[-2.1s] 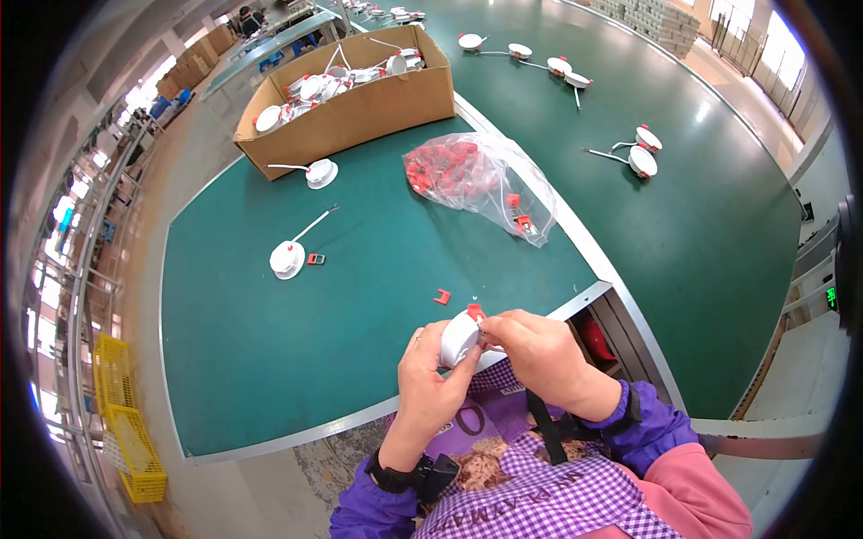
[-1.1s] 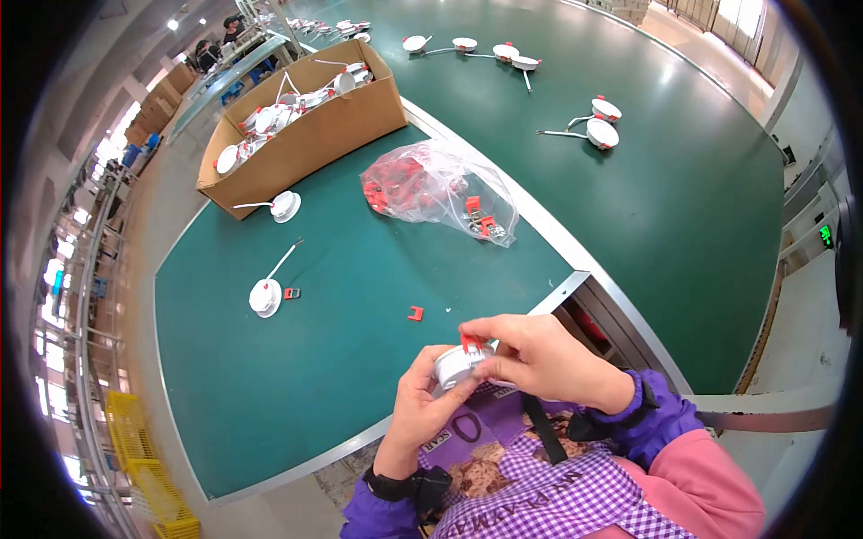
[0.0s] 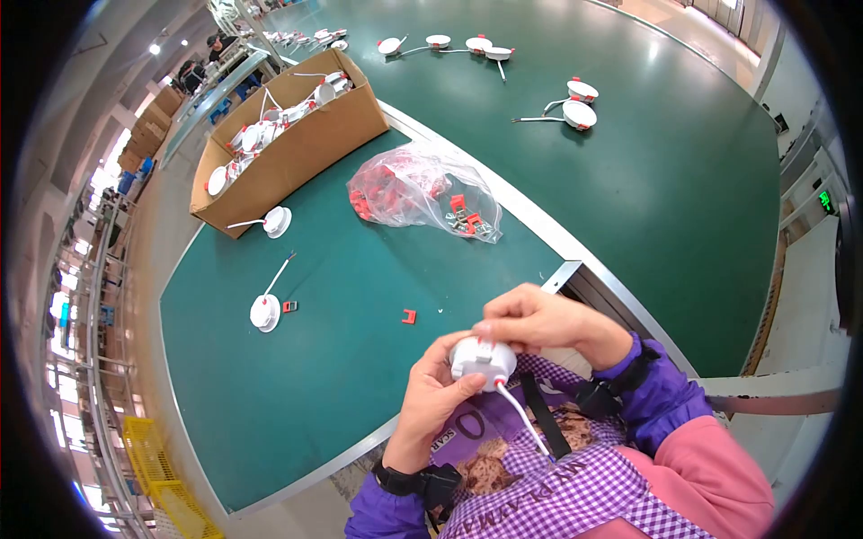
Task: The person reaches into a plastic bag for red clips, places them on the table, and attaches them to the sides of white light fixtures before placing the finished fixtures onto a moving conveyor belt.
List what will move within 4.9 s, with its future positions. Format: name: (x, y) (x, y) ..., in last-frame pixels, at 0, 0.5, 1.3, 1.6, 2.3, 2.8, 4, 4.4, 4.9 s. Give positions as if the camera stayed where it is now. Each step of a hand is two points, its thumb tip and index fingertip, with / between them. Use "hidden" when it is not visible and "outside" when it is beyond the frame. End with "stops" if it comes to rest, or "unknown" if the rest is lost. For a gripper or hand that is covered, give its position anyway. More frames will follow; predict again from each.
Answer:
white round light fixture with cable: (483, 362) (488, 340) (621, 126) stops
white round light fixture with cable: (266, 313) (266, 313) (267, 308) (273, 310) (376, 373) (388, 368) (404, 384) (411, 376) (361, 391)
red clip with metal spring: hidden hidden hidden (475, 221) (458, 271) (408, 347) (429, 354) (432, 347) hidden
left hand: (482, 375)/(473, 336) (478, 360)/(470, 324) (275, 312)/(250, 295) (281, 310)/(256, 294) (362, 368)/(368, 347) (393, 363)/(376, 351) (420, 386)/(396, 367) (423, 377)/(400, 359) (370, 399)/(354, 376)
right hand: (478, 326)/(496, 348) (501, 293)/(509, 320) (499, 222)/(495, 220) (491, 232)/(487, 226) (468, 274)/(474, 270) (428, 361)/(427, 348) (438, 371)/(433, 341) (492, 263)/(490, 268) (471, 231)/(471, 229)

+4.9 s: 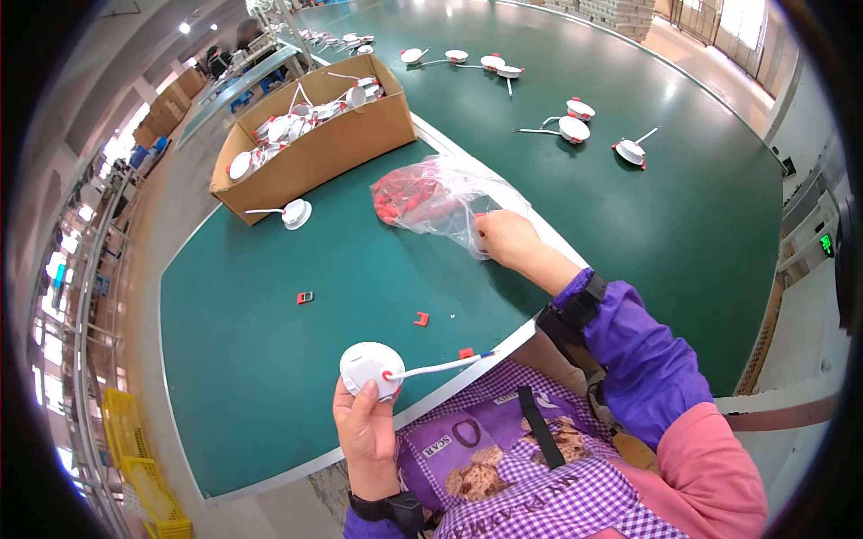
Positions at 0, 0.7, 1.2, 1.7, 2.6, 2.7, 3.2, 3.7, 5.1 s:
white round light fixture with cable: (371, 371) (413, 379) (436, 371) (442, 366) (488, 386) (506, 370) (651, 150) stops
white round light fixture with cable: (297, 214) (297, 214) (297, 214) (297, 214) (297, 214) (297, 214) (297, 214) (296, 227) (449, 369)
red clip with metal spring: hidden (498, 244) (472, 322) (452, 351) (506, 360) (521, 344) hidden hidden hidden
left hand: (375, 383)/(362, 360) (403, 387)/(398, 368) (441, 378)/(431, 361) (450, 377)/(437, 361) (502, 404)/(494, 375) (514, 397)/(504, 360) (328, 253)/(309, 245) (280, 211)/(275, 228) (453, 377)/(428, 356)
right hand: (483, 239)/(483, 237) (507, 252)/(497, 243) (477, 326)/(478, 313) (478, 370)/(465, 361) (517, 383)/(506, 350) (536, 362)/(525, 334) (518, 253)/(505, 241) (502, 257)/(506, 252) (516, 310)/(519, 303)

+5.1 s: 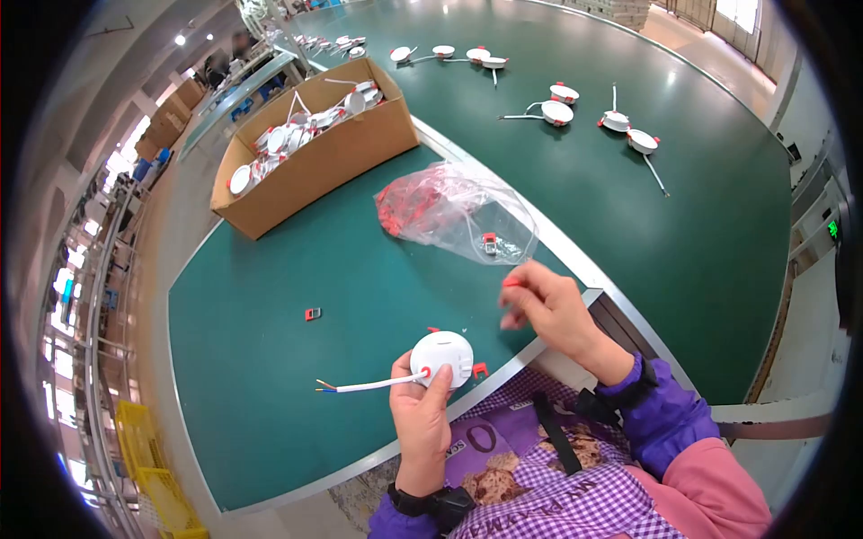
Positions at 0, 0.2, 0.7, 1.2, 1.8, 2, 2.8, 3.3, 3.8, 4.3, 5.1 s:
white round light fixture with cable: (441, 360) (440, 368) (445, 374) (457, 379) (459, 398) (463, 407) (456, 428) (352, 451) (353, 459) (377, 440) (426, 419)
red clip with metal spring: (511, 284) (468, 327) (461, 352) (471, 353) (475, 367) (479, 377) (477, 402) (388, 442) (383, 462) hidden hidden
red clip with metal spring: (313, 314) (313, 314) (313, 314) (313, 314) (313, 314) (313, 314) (313, 314) (313, 314) (309, 341) (301, 357) (399, 440)
left hand: (446, 367)/(423, 348) (449, 373)/(423, 354) (462, 375)/(436, 357) (472, 382)/(448, 361) (477, 401)/(461, 382) (479, 413)/(462, 390) (469, 435)/(450, 411) (338, 457)/(341, 430) (329, 468)/(341, 443) (379, 463)/(362, 441) (427, 448)/(405, 432)
right hand: (503, 301)/(506, 294) (481, 335)/(474, 322) (482, 369)/(475, 353) (493, 374)/(487, 364) (492, 392)/(490, 380) (493, 398)/(490, 364) (485, 424)/(477, 395) (395, 359)/(397, 357) (317, 335)/(315, 330) (311, 361)/(324, 348) (451, 443)/(430, 443)

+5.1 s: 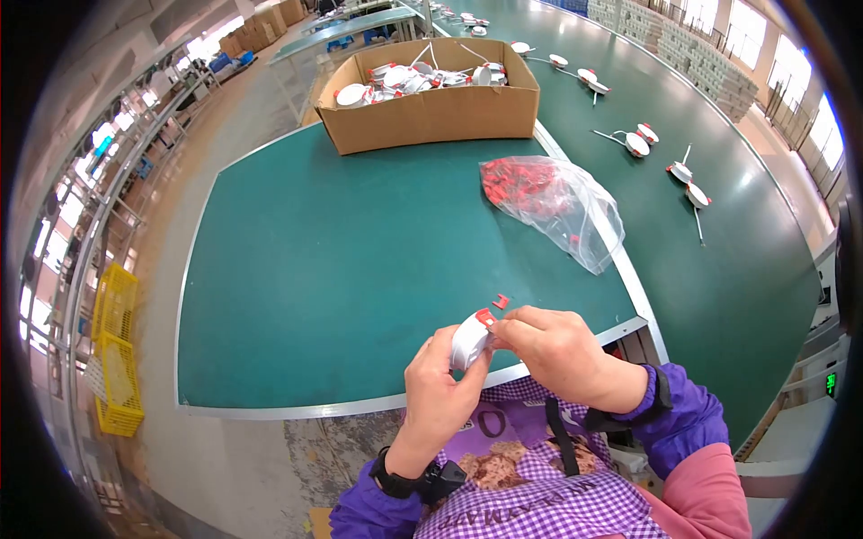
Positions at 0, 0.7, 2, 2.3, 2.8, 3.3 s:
white round light fixture with cable: (469, 342) (517, 378) (689, 205) stops
clear plastic bag of red clips: (554, 203) (554, 203) (554, 203) (554, 203) (560, 213) (537, 180)
red clip with metal spring: (485, 318) (549, 348) hidden hidden hidden hidden
red U-shaped plastic clip: (500, 302) (500, 302) (510, 316) hidden hidden hidden
left hand: (486, 350)/(472, 329) (542, 394)/(535, 367) (519, 324)/(516, 313) (542, 322)/(540, 318) (560, 228)/(565, 220) (521, 122)/(515, 117)
right hand: (516, 344)/(504, 333) (556, 374)/(550, 339) (537, 343)/(538, 332) (543, 353)/(543, 341) (571, 330)/(576, 324) (633, 280)/(640, 263)

